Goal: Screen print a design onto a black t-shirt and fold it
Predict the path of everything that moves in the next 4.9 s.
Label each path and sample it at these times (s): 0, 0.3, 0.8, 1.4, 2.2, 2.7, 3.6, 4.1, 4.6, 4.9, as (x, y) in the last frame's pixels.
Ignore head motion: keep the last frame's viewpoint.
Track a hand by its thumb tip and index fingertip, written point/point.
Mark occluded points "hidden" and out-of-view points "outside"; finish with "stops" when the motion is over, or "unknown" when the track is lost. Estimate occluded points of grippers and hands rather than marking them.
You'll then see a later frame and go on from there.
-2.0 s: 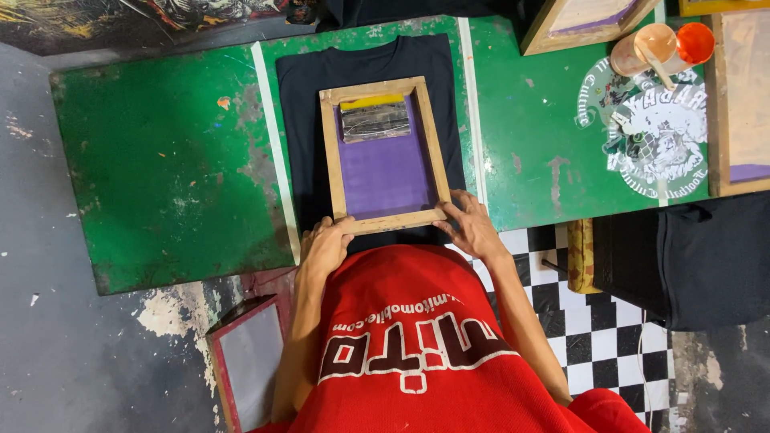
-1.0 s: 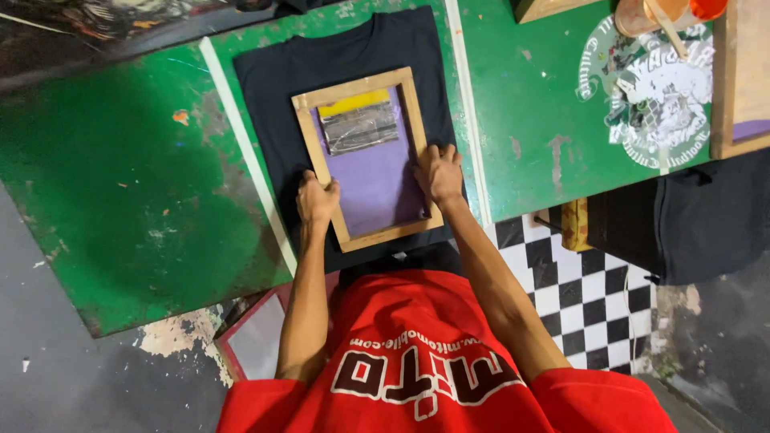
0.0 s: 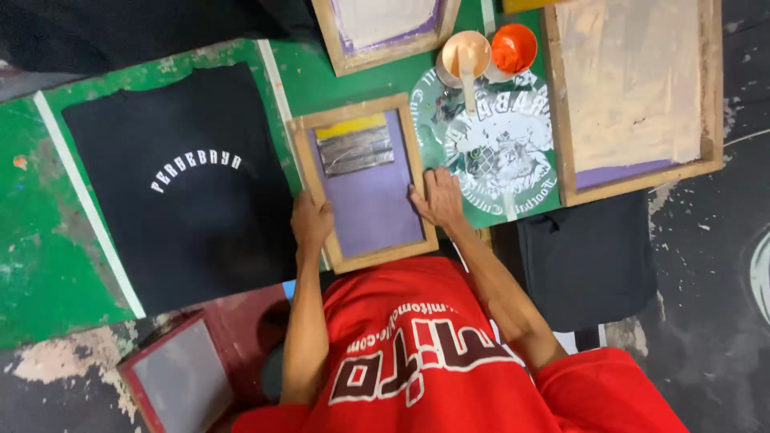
small wooden purple screen frame with squeegee: (363, 183) (377, 169) (379, 164) (388, 161) stops
black t-shirt with white arched lettering: (186, 192) (186, 192) (186, 192) (186, 192) (196, 191) (214, 187) (422, 294) (560, 345) (648, 281) (595, 259)
left hand: (327, 201)/(313, 201) (340, 186)/(323, 185) (344, 183)/(325, 179) (276, 220)/(259, 214) (154, 234)/(144, 225) (156, 237)/(155, 237) (291, 258)/(315, 247) (530, 280)/(541, 276) (673, 219)/(688, 198) (553, 263)/(547, 256)
right hand: (408, 188)/(426, 181) (419, 174)/(437, 167) (421, 171)/(438, 162) (338, 193)/(346, 193) (268, 199)/(286, 202) (300, 203)/(312, 204) (527, 349)/(536, 346) (591, 432)/outside (676, 338)/(696, 348) (642, 250)/(648, 248)

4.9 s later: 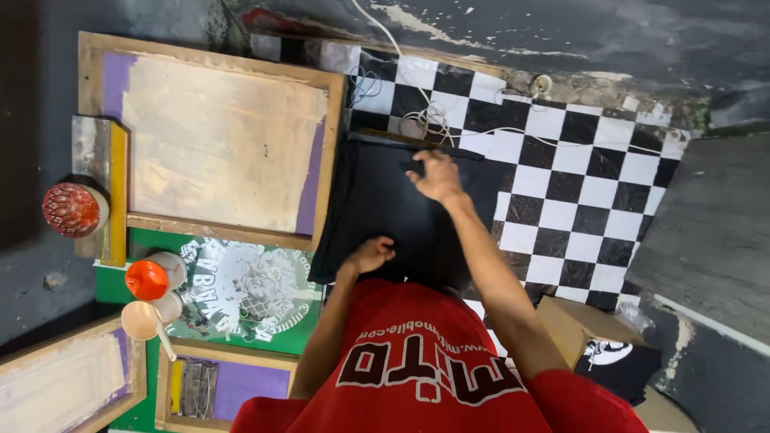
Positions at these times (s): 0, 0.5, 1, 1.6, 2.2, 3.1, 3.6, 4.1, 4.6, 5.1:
stack of black t-shirts: (409, 223) (410, 218) (407, 246) (357, 348) (303, 425) outside outside outside stops
left hand: (395, 253)/(394, 245) (383, 244)/(389, 247) (382, 246)/(392, 244) (366, 336)/(373, 321) outside outside outside outside outside outside
right hand: (409, 174)/(415, 160) (380, 181)/(387, 161) (398, 268)/(380, 249) outside outside outside outside outside outside outside

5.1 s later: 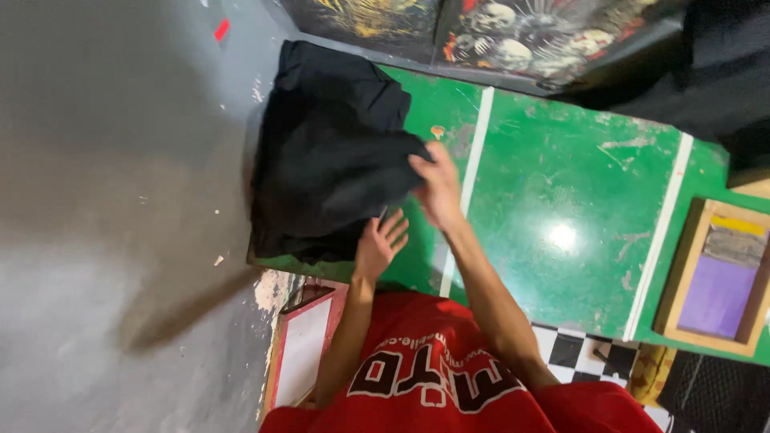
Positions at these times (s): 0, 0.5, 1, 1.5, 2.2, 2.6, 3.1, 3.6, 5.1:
plain black t-shirt: (343, 174) (510, 201) (571, 257) (596, 234) (651, 253) (690, 268) (710, 288) (713, 285) (696, 266)
left hand: (375, 219)/(388, 210) (488, 222)/(499, 220) (540, 213)/(537, 213) (535, 174)/(518, 176) (589, 224)/(602, 215) (670, 257)/(666, 259) (719, 300)/(719, 289) (708, 268)/(684, 270) (724, 272)/(704, 233)
right hand: (413, 159)/(418, 157) (546, 345)/(543, 325) (675, 303)/(673, 289) (706, 274)/(719, 274) (671, 299)/(667, 301) (689, 285)/(686, 290) (703, 303)/(698, 305) (719, 307)/(716, 313) (691, 276)/(732, 226)

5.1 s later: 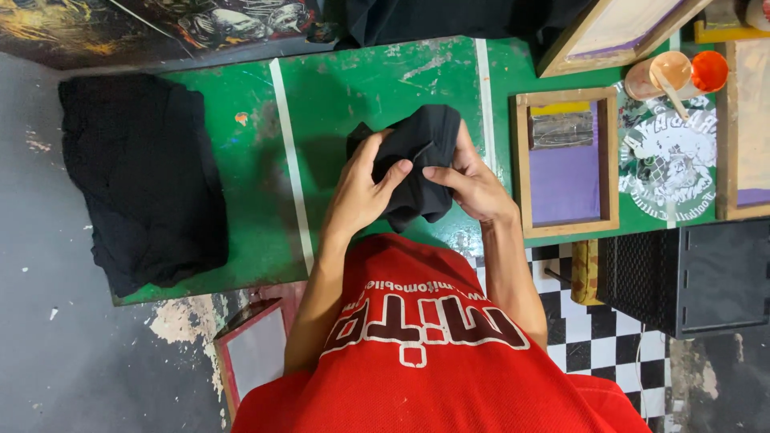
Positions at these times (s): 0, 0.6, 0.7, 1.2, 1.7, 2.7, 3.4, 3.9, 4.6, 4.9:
plain black t-shirt: (411, 162) (432, 169) (433, 172) (405, 162) (399, 191) (403, 165) (402, 162) (395, 162) (414, 183) (398, 180)
left hand: (410, 160)/(397, 129) (414, 182)/(416, 169) (413, 182)/(413, 178) (354, 174)/(351, 181) (346, 182)/(356, 173) (370, 185)/(365, 174) (358, 184)/(348, 190) (309, 179)/(307, 172) (324, 178)/(330, 187) (346, 168)/(333, 174)
right hand: (426, 173)/(439, 112) (438, 209)/(475, 115) (440, 213)/(476, 119) (443, 131)/(467, 109) (437, 189)/(402, 214) (396, 212)/(403, 202) (421, 159)/(428, 157) (447, 170)/(456, 166) (439, 173)/(419, 174) (399, 185)/(401, 182)

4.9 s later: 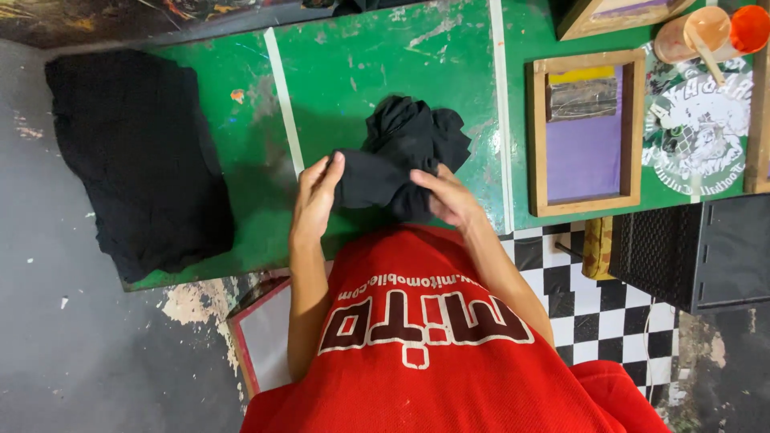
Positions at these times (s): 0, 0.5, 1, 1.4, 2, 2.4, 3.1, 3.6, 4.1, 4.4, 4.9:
plain black t-shirt: (403, 162) (402, 153) (401, 160) (418, 145) (414, 145) (412, 154) (414, 152) (411, 160) (382, 158) (382, 162) (413, 146)
left hand: (348, 151)/(335, 157) (341, 157)/(334, 152) (311, 174)/(312, 162) (410, 181)/(418, 157) (392, 174)/(379, 188) (368, 170)/(364, 165) (392, 174)/(393, 179) (394, 168)/(395, 174) (328, 133)/(334, 144) (321, 141)/(346, 133) (354, 195)/(335, 195)
right hand: (405, 168)/(407, 164) (388, 158)/(409, 135) (433, 158)/(437, 153) (409, 183)/(436, 195) (408, 190)/(399, 162) (483, 116)/(475, 114) (444, 149)/(447, 132) (424, 167)/(431, 125) (396, 190)/(394, 167) (396, 177)/(394, 165) (485, 104)/(477, 100)

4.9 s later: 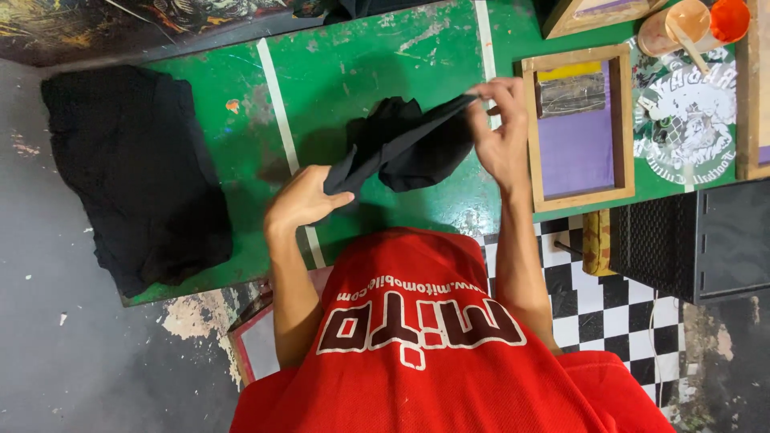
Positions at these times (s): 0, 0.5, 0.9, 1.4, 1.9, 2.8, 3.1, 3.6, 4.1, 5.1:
plain black t-shirt: (407, 144) (376, 164) (399, 147) (392, 147) (403, 135) (397, 144) (400, 142) (399, 147) (417, 138) (408, 150)
left hand: (351, 197)/(332, 197) (356, 195)/(353, 177) (357, 168)/(356, 171) (359, 160)/(360, 172) (377, 169)/(379, 161) (400, 153)/(357, 110) (409, 164)/(398, 154) (393, 161)/(386, 163) (387, 164)/(376, 165) (386, 176)/(378, 185)
right hand: (474, 100)/(466, 96) (396, 128)/(392, 123) (397, 156)/(404, 85) (399, 139)/(403, 129) (379, 163)/(383, 165) (387, 135)/(368, 112) (391, 145)/(374, 124) (404, 119)/(394, 108) (377, 177)/(372, 137) (381, 187)/(383, 176)

